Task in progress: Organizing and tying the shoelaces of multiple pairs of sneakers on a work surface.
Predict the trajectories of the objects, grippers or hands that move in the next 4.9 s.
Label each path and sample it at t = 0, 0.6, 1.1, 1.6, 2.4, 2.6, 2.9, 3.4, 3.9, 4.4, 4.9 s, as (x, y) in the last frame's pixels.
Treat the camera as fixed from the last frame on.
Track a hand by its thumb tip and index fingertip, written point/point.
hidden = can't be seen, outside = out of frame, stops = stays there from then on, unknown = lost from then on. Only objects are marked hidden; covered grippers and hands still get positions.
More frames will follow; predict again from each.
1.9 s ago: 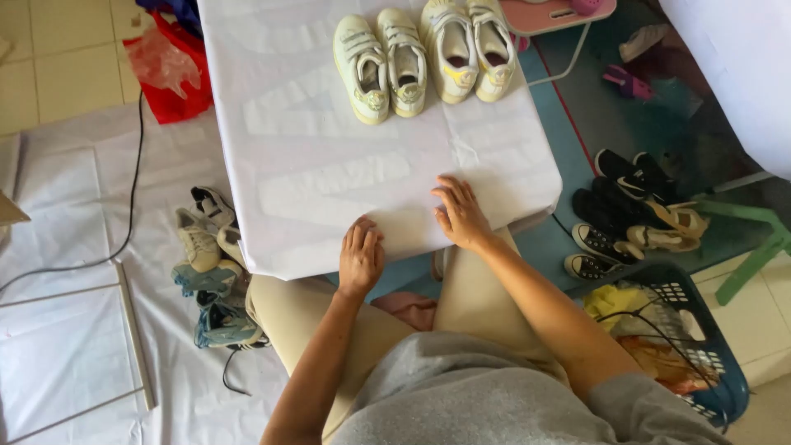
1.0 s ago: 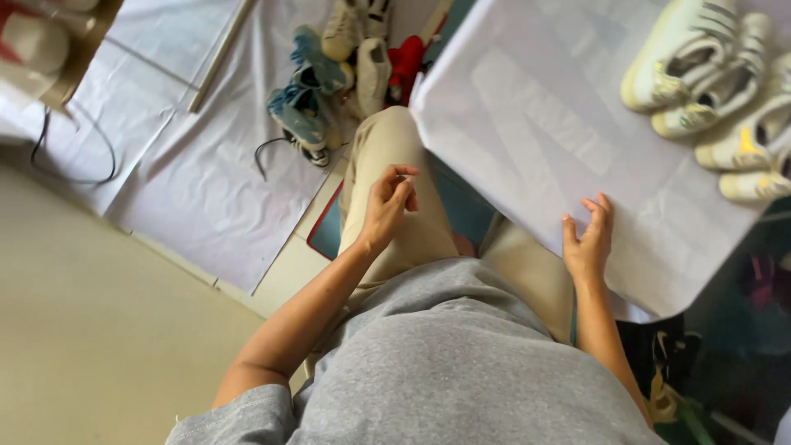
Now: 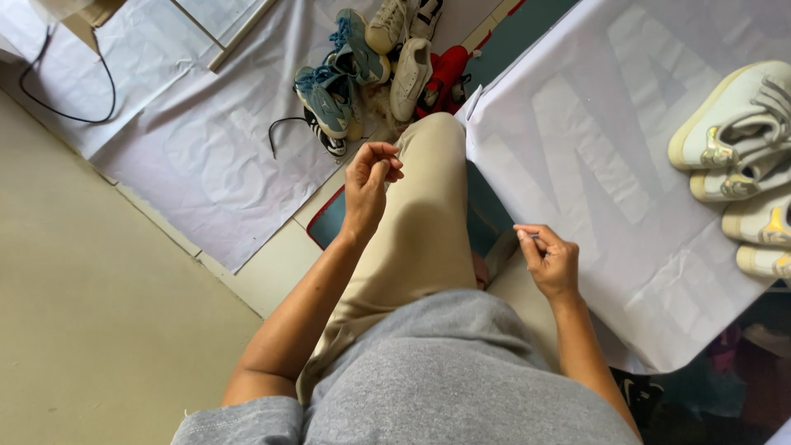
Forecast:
red child's shoe: (444, 77) (444, 77) (444, 77) (444, 77) (444, 77) (444, 77) (447, 72) (385, 87) (393, 48) (416, 58) (416, 58)
plain white sneaker: (410, 78) (410, 78) (410, 78) (396, 86) (373, 99) (374, 86) stops
left hand: (385, 163)/(396, 151) (367, 103)/(374, 96) (387, 92)/(391, 90) unknown
right hand: (523, 235)/(515, 230) (441, 53)/(435, 52) unknown

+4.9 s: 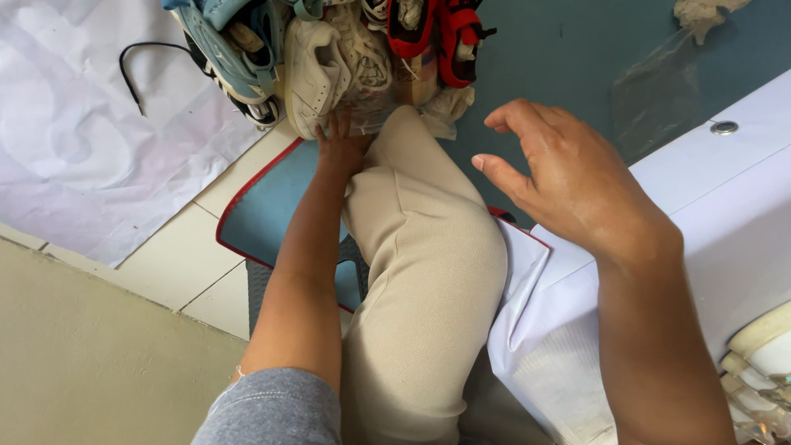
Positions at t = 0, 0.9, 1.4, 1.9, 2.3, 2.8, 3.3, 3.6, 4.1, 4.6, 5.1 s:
clear plastic zip bag: (377, 80) (385, 86) hidden outside hidden outside outside outside outside outside outside
pink and cream lace-up sneaker: (363, 56) (363, 56) (330, 107) outside outside outside outside outside stops
pink and cream lace-up sneaker: (420, 74) (420, 74) (417, 105) hidden outside outside outside outside stops
left hand: (365, 155)/(373, 138) (359, 116)/(363, 105) (353, 147)/(356, 157) outside outside outside outside outside outside outside outside
right hand: (484, 161)/(493, 132) (487, 162)/(500, 131) (491, 146)/(504, 120) (592, 229)/(598, 158) outside/(712, 392) outside outside outside outside outside outside

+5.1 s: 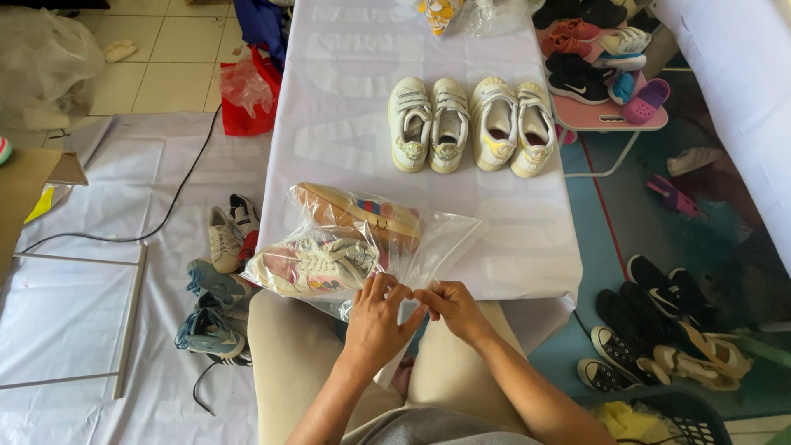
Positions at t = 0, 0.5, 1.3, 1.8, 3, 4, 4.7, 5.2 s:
left hand: (423, 306)/(408, 294) (409, 301)/(401, 305) (409, 300)/(398, 304) (399, 297)/(390, 296) (405, 286)/(390, 287) (381, 284)/(384, 280) (346, 281)/(327, 270) (346, 279)/(328, 268)
right hand: (415, 292)/(426, 312) (411, 295)/(422, 314) (414, 296)/(412, 314) (416, 295)/(422, 314) (409, 297)/(396, 290) (409, 282)/(406, 248) (399, 268)/(410, 236) (369, 290)/(378, 223)

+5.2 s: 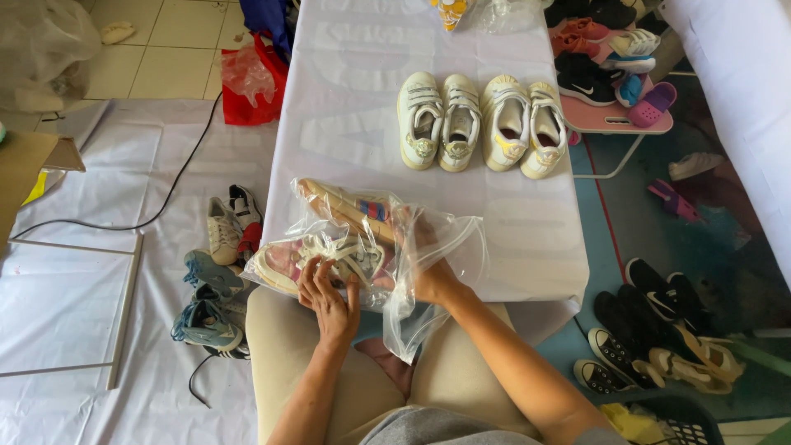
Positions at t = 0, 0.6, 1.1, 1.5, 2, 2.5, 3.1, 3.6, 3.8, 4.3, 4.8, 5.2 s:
clear plastic zip bag: (368, 252) (370, 255) (370, 257) (372, 256) (373, 259) (376, 261) (377, 261) (374, 262) (375, 262) (401, 288) (353, 309) (254, 280)
pink and cream lace-up sneaker: (324, 265) (321, 263) (321, 264) (322, 266) (327, 267) (325, 266) (324, 265) (320, 266) (321, 265) (342, 309) (348, 348) (413, 281)
pink and cream lace-up sneaker: (365, 215) (372, 215) (375, 217) (379, 218) (384, 222) (388, 227) (389, 228) (381, 230) (374, 226) (376, 254) (375, 292) (453, 242)
left hand: (352, 275)/(334, 264) (352, 276)/(333, 263) (352, 276)/(332, 263) (352, 275)/(332, 262) (352, 276)/(334, 262) (354, 275)/(335, 261) (352, 277)/(333, 264) (350, 279)/(332, 265) (331, 275)/(314, 266) (288, 276)/(291, 277) (200, 281)/(209, 281) (113, 333)/(125, 337)
right hand: (375, 288)/(386, 219) (378, 288)/(374, 243) (377, 286)/(373, 249) (381, 283)/(385, 235) (407, 279)/(414, 233) (397, 269)/(393, 247) (395, 299)/(378, 255) (369, 290)/(377, 258) (378, 287)/(382, 269) (410, 308)/(416, 289) (432, 345)/(436, 318) (484, 295)/(498, 275)

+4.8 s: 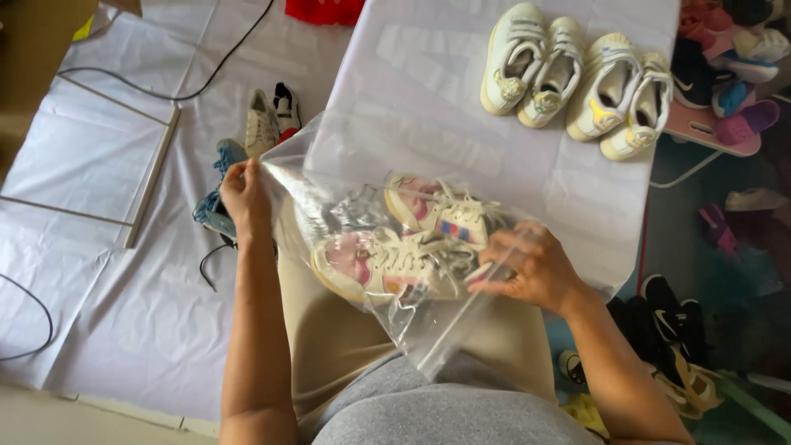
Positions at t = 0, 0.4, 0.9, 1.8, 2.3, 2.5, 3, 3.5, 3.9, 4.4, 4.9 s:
clear plastic zip bag: (389, 235) (296, 179) (260, 178) (199, 133) (225, 194) (217, 178) (238, 185) stops
pink and cream lace-up sneaker: (393, 266) (476, 219) (475, 161) (457, 147) (466, 153) (465, 152) (471, 140) (485, 137) (487, 137) (485, 138) (478, 137)
pink and cream lace-up sneaker: (447, 215) (541, 185) (537, 176) (515, 163) (525, 170) (527, 172) (534, 164) (547, 161) (549, 163) (550, 164) (542, 164)
left hand: (249, 161)/(257, 164) (153, 189)/(163, 196) (177, 260)/(191, 261) (156, 178)/(154, 184) (257, 224)/(256, 235) (246, 208)/(236, 210) (418, 175)/(426, 163) (437, 178)/(438, 177) (445, 178)/(444, 176) (446, 180)/(444, 178) (445, 184)/(442, 184)
right hand: (473, 288)/(487, 263) (542, 255)/(565, 238) (489, 227)/(499, 204) (466, 227)/(490, 194) (469, 236)/(493, 204) (467, 236)/(488, 202) (480, 235)/(487, 192) (496, 235)/(495, 183) (499, 234)/(498, 182) (498, 230)/(499, 183) (493, 230)/(494, 184)

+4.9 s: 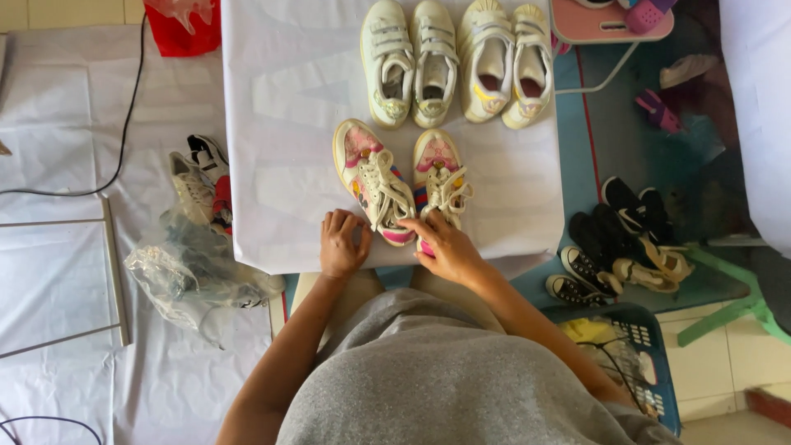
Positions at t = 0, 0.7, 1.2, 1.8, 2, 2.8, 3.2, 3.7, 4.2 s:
pink and cream lace-up sneaker: (373, 180) (372, 180) (372, 194) (375, 205) (374, 205) (373, 204) (371, 207) (373, 206) (391, 207)
pink and cream lace-up sneaker: (440, 184) (487, 186) (482, 190) stops
left hand: (365, 226)/(362, 228) (384, 220)/(363, 194) (373, 235)/(366, 205) (343, 199)/(348, 202) (284, 190)/(294, 192) (383, 233)/(377, 218) (367, 214)/(361, 202) (306, 174)/(302, 162) (378, 226)/(369, 206)
right hand: (419, 257)/(402, 221) (469, 247)/(465, 219) (405, 230)/(398, 205) (399, 227)/(393, 211) (398, 227)/(392, 211) (397, 230)/(385, 215) (388, 214)/(383, 210) (385, 224)/(385, 214) (412, 222)/(419, 220)

